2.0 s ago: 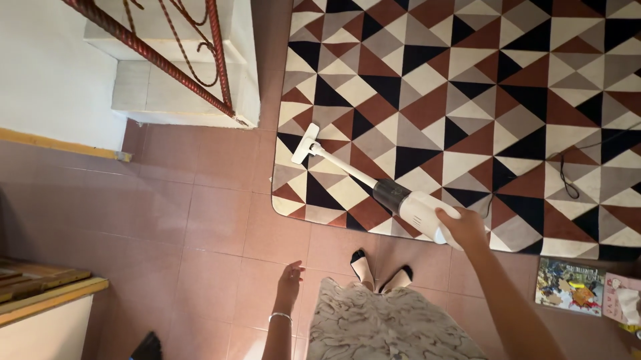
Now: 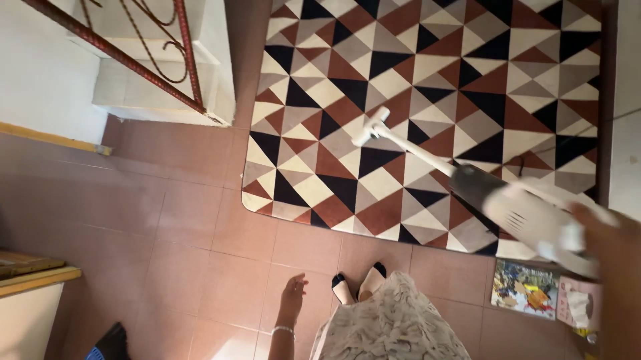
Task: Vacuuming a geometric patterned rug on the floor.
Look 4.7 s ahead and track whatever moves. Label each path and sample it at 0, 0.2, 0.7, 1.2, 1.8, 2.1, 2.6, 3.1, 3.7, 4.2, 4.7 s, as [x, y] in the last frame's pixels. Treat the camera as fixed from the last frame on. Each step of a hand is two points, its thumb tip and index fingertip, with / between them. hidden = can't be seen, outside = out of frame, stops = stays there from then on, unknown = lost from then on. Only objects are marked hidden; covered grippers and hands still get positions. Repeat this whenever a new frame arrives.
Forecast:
white corded stick vacuum cleaner: hidden [408, 141] [365, 149] [384, 205] [427, 289] [442, 320] [477, 325] [449, 247] [416, 153] [435, 224] [476, 307]
left hand: [301, 281]/[304, 275] [295, 294]/[298, 287] [278, 311]/[281, 305] [291, 272]/[294, 267] [325, 234]/[328, 229] [329, 234]/[333, 229] [327, 237]/[331, 232] [309, 249]/[313, 243] [294, 268]/[298, 260] [310, 254]/[314, 248] [334, 243]/[338, 237]

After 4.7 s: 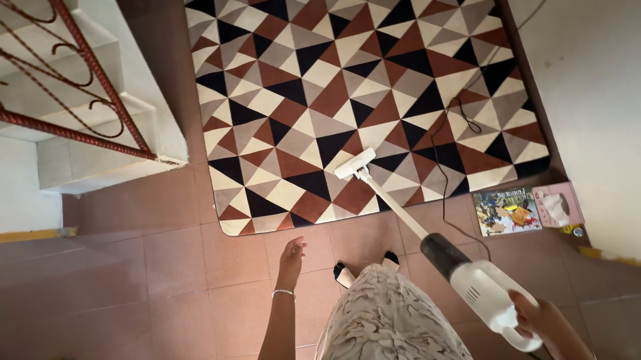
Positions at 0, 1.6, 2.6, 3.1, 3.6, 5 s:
white corded stick vacuum cleaner: [444, 255] [498, 210] [410, 140] [443, 208] [466, 264] [515, 177]
left hand: [300, 246]/[303, 240] [319, 238]/[321, 233] [307, 229]/[309, 225] [321, 214]/[323, 211] stops
right hand: [510, 292]/[518, 314] [603, 228]/[601, 229] [442, 168]/[440, 183] [497, 249]/[500, 268] [535, 319]/[548, 347] outside

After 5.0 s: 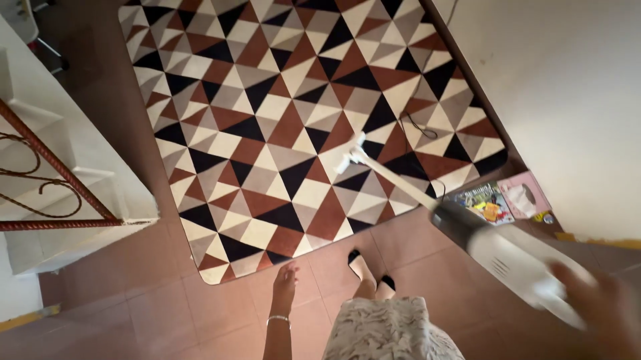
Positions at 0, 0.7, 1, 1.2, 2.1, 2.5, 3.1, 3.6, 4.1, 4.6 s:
white corded stick vacuum cleaner: [458, 223] [367, 122] [388, 165] [413, 207] [494, 307] [493, 260] [492, 191] [390, 98] [427, 164] [480, 242]
left hand: [293, 270]/[295, 263] [271, 281]/[274, 274] [283, 270]/[285, 265] [291, 259]/[293, 253] [320, 238]/[322, 234] [318, 243]/[321, 240] [304, 246]/[308, 241] [286, 258]/[288, 253] [299, 243]/[302, 240] [328, 233]/[331, 229]
right hand: [589, 286]/[602, 296] [392, 139]/[392, 152] [421, 191]/[425, 209] [454, 242]/[460, 258] outside unknown

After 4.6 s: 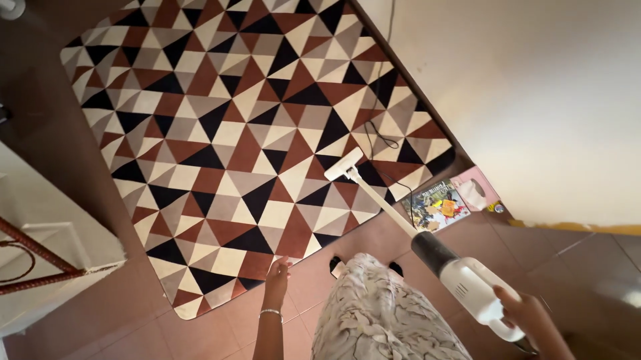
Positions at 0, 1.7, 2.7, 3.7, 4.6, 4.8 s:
white corded stick vacuum cleaner: [433, 252] [467, 171] [371, 127] [462, 227] [515, 214] [492, 187]
left hand: [286, 264]/[289, 258] [286, 268]/[289, 261] [264, 269]/[268, 265] [305, 250]/[306, 243] [309, 257]/[310, 252] [306, 261]/[307, 253]
right hand: [495, 288]/[500, 307] [571, 160]/[577, 171] [402, 145]/[402, 160] [531, 248]/[539, 270] [633, 212]/outside unknown

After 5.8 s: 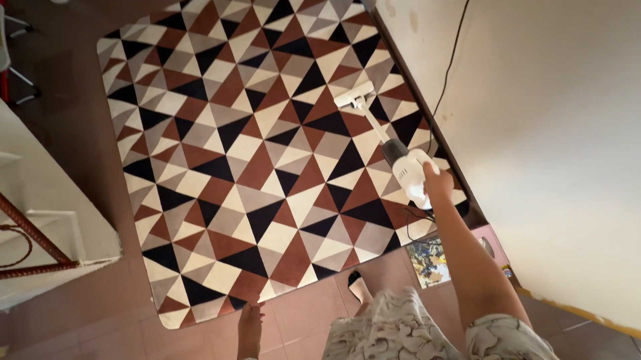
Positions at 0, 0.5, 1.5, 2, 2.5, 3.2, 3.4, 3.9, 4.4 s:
white corded stick vacuum cleaner: [395, 153] [447, 230] [514, 343] [534, 336] [486, 259] [425, 159] [435, 183] [465, 246] [507, 285]
left hand: [256, 305]/[261, 304] [279, 283]/[282, 276] [322, 298]/[324, 292] [317, 301]/[319, 293] [311, 304]/[313, 297] [275, 307]/[276, 299] [275, 296]/[277, 289] [308, 264]/[309, 259] [314, 264]/[316, 260]
right hand: [425, 163]/[424, 177] [501, 264]/[503, 274] outside outside unknown

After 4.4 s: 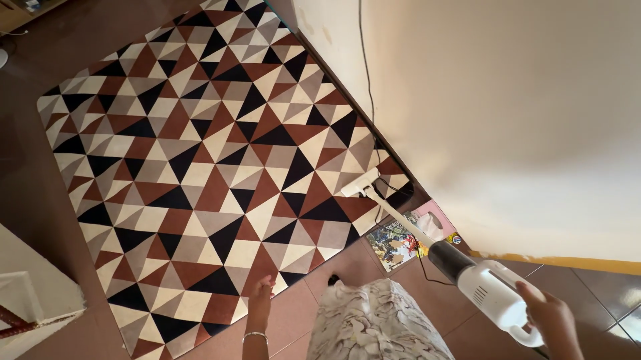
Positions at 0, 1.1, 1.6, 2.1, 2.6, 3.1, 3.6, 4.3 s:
white corded stick vacuum cleaner: [451, 260] [488, 278] [382, 178] [385, 179] [422, 218] [445, 245] [449, 259] [434, 260]
left hand: [269, 281]/[272, 276] [270, 288]/[274, 283] [261, 294]/[265, 288] [241, 299]/[243, 292] [255, 272]/[258, 268] [272, 258]/[275, 254] [273, 255]/[276, 252] [269, 253]/[273, 251]
right hand: [517, 286]/[525, 302] [562, 288]/[576, 306] [425, 192]/[433, 199] [415, 196]/[427, 203] [464, 245]/[480, 255] [497, 278]/[500, 298] [513, 294]/[512, 315] [502, 290]/[501, 309]

